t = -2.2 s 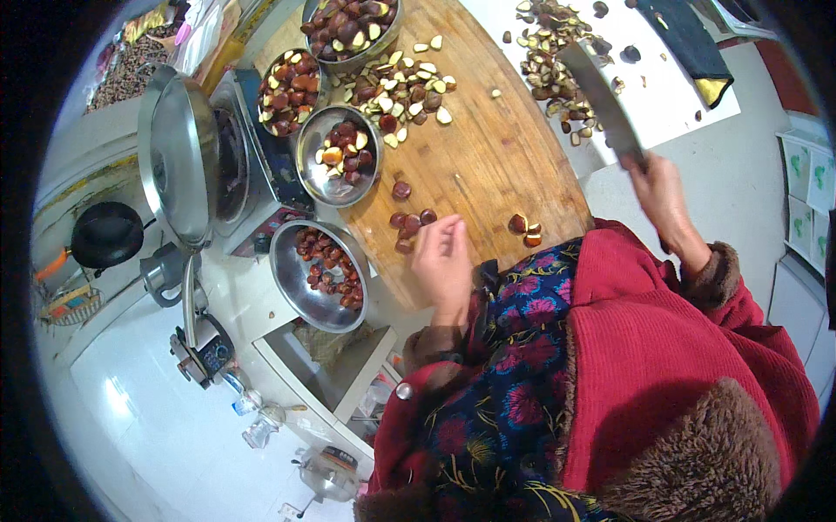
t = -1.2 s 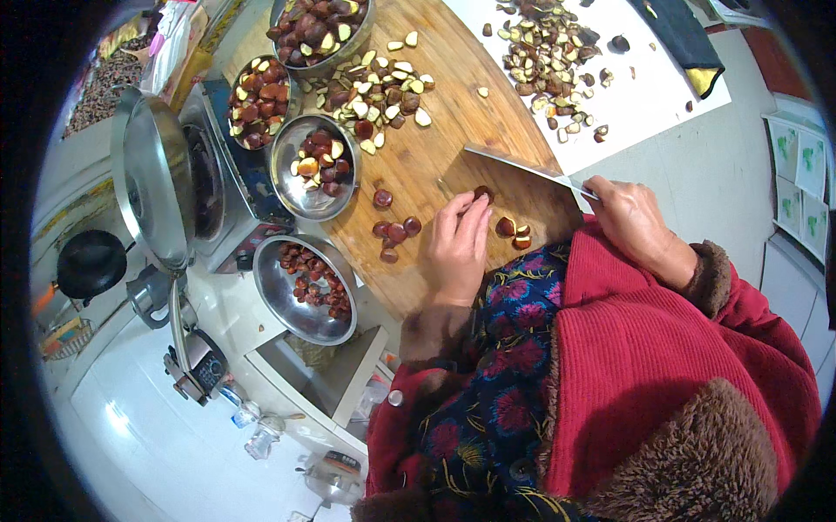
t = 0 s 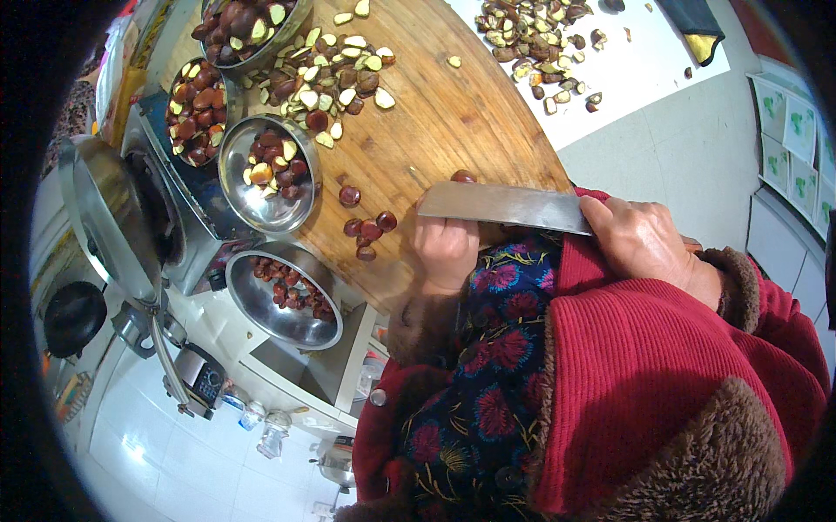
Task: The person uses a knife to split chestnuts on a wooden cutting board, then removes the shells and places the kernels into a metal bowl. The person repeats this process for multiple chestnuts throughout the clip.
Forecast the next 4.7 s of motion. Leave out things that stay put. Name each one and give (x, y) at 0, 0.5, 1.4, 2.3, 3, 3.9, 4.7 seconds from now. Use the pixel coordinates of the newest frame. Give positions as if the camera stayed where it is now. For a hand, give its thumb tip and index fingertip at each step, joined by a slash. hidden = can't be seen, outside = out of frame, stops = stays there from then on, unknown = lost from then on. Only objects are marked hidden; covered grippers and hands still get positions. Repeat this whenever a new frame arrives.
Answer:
steel cleaver: (512, 206) (513, 197) (514, 194) (515, 148) (526, 157) (540, 95) (535, 132)
brown chestnut: (462, 179) (464, 178) (466, 175) (461, 181) (452, 183) (485, 201) (485, 201)
brown chestnut: (349, 196) (349, 196) (349, 196) (349, 196) (349, 196) (351, 195) (458, 155)
left hand: (467, 206)/(464, 187) (471, 199)/(467, 183) (469, 206)/(474, 189) (467, 188)/(454, 180) (462, 187)/(437, 180) (366, 197)/(346, 186) (462, 163)/(444, 143)
right hand: (600, 231)/(604, 217) (598, 223)/(600, 212) (601, 220)/(603, 209) (582, 190)/(587, 185) (591, 195)/(602, 194) (602, 147)/(608, 145) (589, 177)/(600, 177)

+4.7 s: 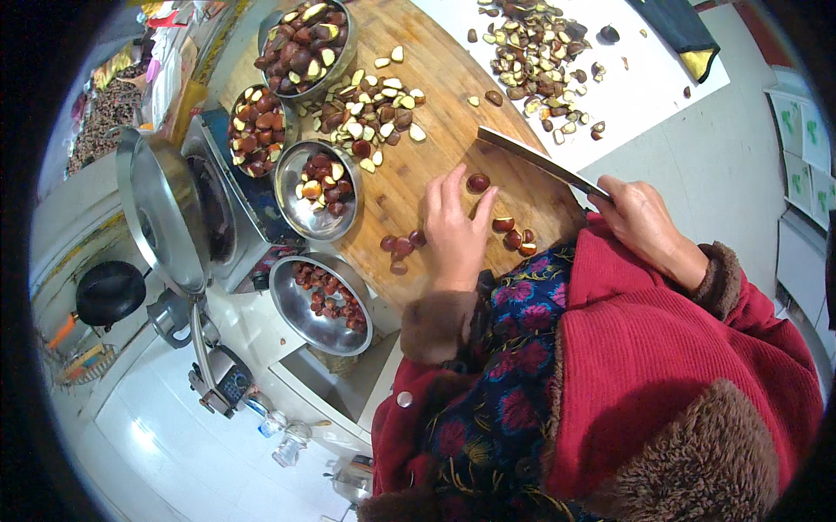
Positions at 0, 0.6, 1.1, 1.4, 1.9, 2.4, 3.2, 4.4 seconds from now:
steel cleaver: (546, 162) (521, 188) (519, 200) (518, 199) (475, 183) (452, 187) (535, 213) (473, 192)
brown chestnut: (478, 183) (477, 179) (479, 181) (478, 182) (471, 178) (471, 184) (470, 192) (462, 208)
left hand: (483, 191)/(467, 173) (476, 213)/(481, 205) (482, 211)/(485, 190) (484, 213)/(485, 190) (474, 206)/(473, 212) (490, 217)/(494, 202) (477, 212)/(461, 200) (475, 207)/(461, 198)
right hand: (596, 200)/(607, 200) (601, 196)/(599, 185) (600, 220)/(601, 209) (601, 220)/(602, 211) (554, 203)/(556, 200) (532, 202)/(535, 200) (608, 231)/(610, 223) (548, 210)/(550, 204)

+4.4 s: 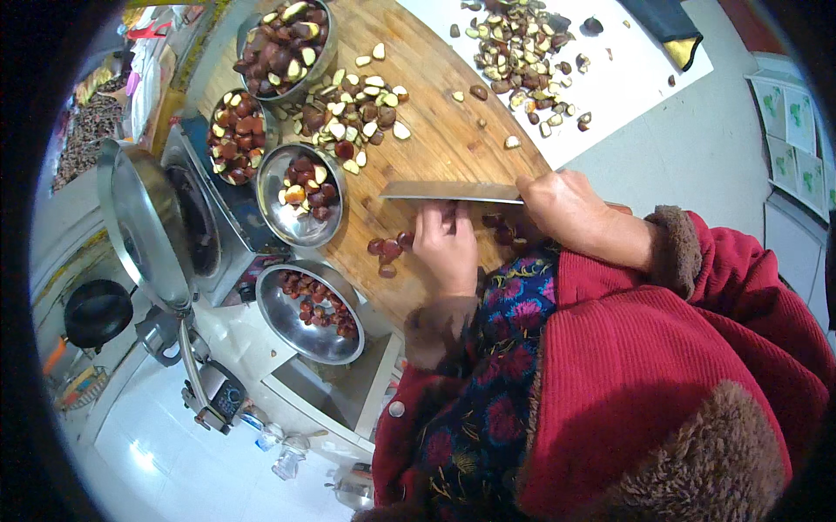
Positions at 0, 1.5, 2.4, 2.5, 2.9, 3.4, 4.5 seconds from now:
steel cleaver: (460, 192) (504, 211) (526, 142) (553, 130) (561, 120) (539, 126) (520, 152)
brown chestnut: (449, 209) hidden (476, 208) (478, 210) (488, 215) stops
left hand: (462, 207)/(448, 199) (457, 208)/(448, 207) (488, 214)/(475, 205) (489, 215)/(479, 206) (481, 154)/(478, 133) (467, 157)/(469, 139) (425, 237)/(413, 219)
right hand: (537, 206)/(538, 200) (578, 227)/(579, 220) (570, 187)/(585, 186) (591, 179)/(606, 183) (597, 173)/(606, 178) (580, 174)/(588, 175) (573, 187)/(574, 179)

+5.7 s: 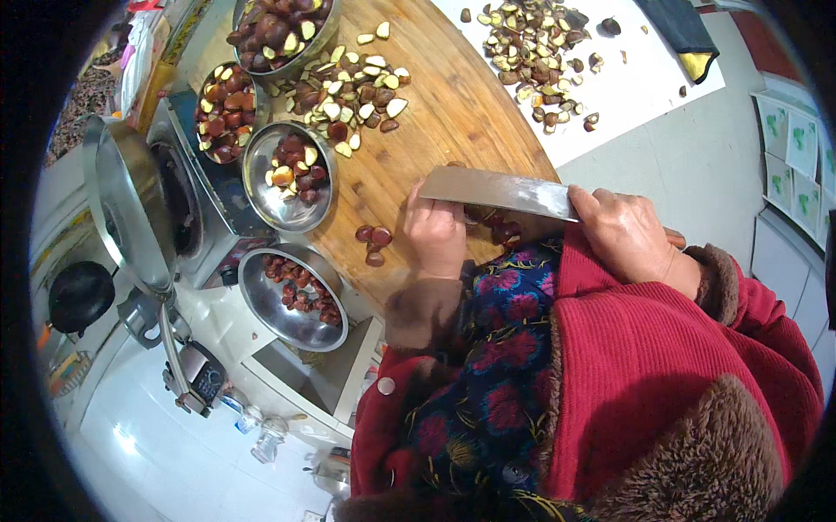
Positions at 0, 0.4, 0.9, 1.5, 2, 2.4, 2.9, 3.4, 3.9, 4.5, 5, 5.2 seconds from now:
steel cleaver: (507, 193) (507, 196) (470, 178) (511, 162) (579, 103) (571, 110) (530, 144) (526, 133) (521, 139) (501, 189) stops
brown chestnut: hidden (456, 168) (459, 166) (463, 182) (518, 207) stops
brown chestnut: (381, 236) (381, 236) (381, 236) (381, 236) (381, 236) (381, 236) (381, 236) (391, 220) (458, 168) (458, 162) stops
left hand: (454, 191)/(452, 177) (454, 188)/(453, 172) (459, 194)/(460, 183) (467, 189)/(459, 181) (518, 96)/(520, 85) (473, 102)/(470, 90) (351, 230)/(338, 216) (402, 224)/(386, 206) (464, 190)/(476, 168) (456, 191)/(460, 176) (454, 191)/(460, 174) (458, 186)/(462, 169)
right hand: (590, 216)/(592, 209) (592, 222)/(594, 215) (551, 200)/(553, 193) (575, 195)/(580, 191) (607, 170)/(607, 168) (600, 169)/(604, 174) (580, 182)/(590, 183) (572, 175)/(583, 174) (571, 181)/(578, 179) (587, 214)/(581, 200) stops

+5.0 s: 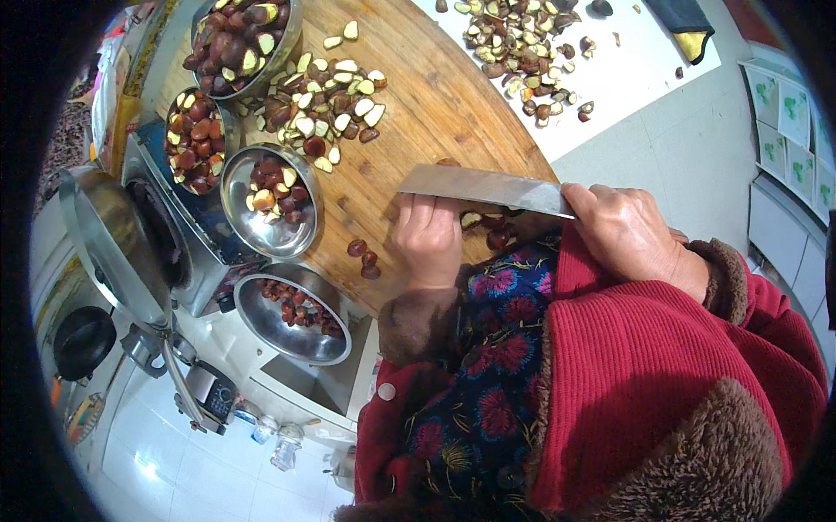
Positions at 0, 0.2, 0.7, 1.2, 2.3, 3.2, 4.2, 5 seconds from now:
steel cleaver: (494, 191) (497, 186) (471, 171) (491, 153) (522, 180) (467, 175) (526, 142) (531, 126)
brown chestnut: (447, 166) (450, 163) (454, 176) (449, 165) (436, 189) (440, 197) (458, 201) (458, 199)
left hand: (446, 194)/(451, 176) (450, 189)/(453, 171) (459, 191)/(462, 185) (453, 179)/(438, 165) (442, 189)/(431, 176) (449, 187)/(437, 179) (419, 141)/(413, 130) (447, 202)/(438, 192)
right hand: (583, 214)/(583, 204) (586, 214)/(584, 202) (559, 190)/(563, 185) (550, 182)/(561, 182) (599, 200)/(606, 194) (552, 185)/(557, 178) (581, 178)/(588, 178) (584, 167)/(589, 163)

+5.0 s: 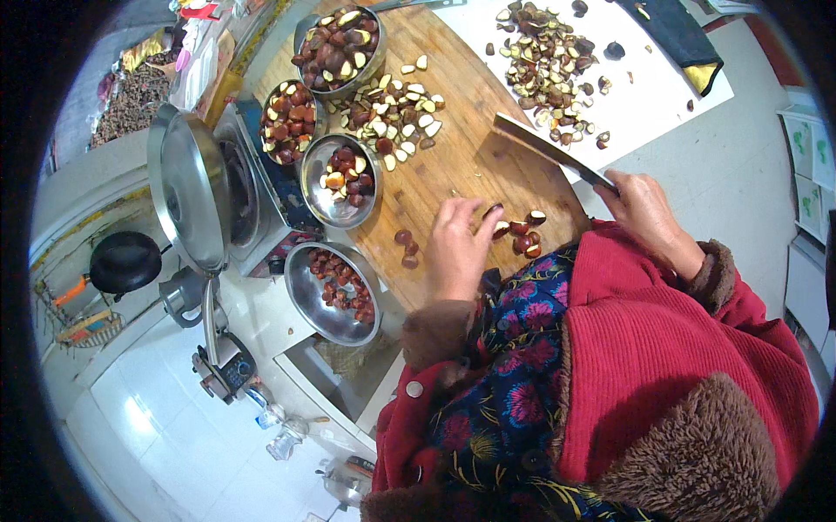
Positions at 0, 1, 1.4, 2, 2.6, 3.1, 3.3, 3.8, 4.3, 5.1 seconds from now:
steel cleaver: (556, 153) (533, 185) (526, 199) (506, 184) (502, 193) (530, 171) (531, 203) (523, 208) (513, 204) (551, 158)
brown chestnut: (492, 211) (485, 189) (491, 179) (488, 193) (485, 208) (494, 192) (493, 197) (490, 209) (487, 222) (492, 194)
left hand: (483, 212)/(476, 203) (494, 197)/(484, 185) (491, 201)/(487, 182) (486, 204)/(490, 191) (494, 203)/(487, 197) (495, 205)/(491, 201) (487, 204)/(482, 196) (489, 205)/(482, 197) (496, 209)/(488, 197) (496, 204)/(487, 203)
right hand: (601, 189)/(606, 188) (595, 213)/(598, 205) (597, 225)/(600, 218) (572, 206)/(575, 206) (565, 215)/(568, 215) (576, 201)/(591, 201) (597, 227)/(602, 222) (589, 226)/(593, 220) (584, 227)/(589, 223) (589, 197)/(602, 203)

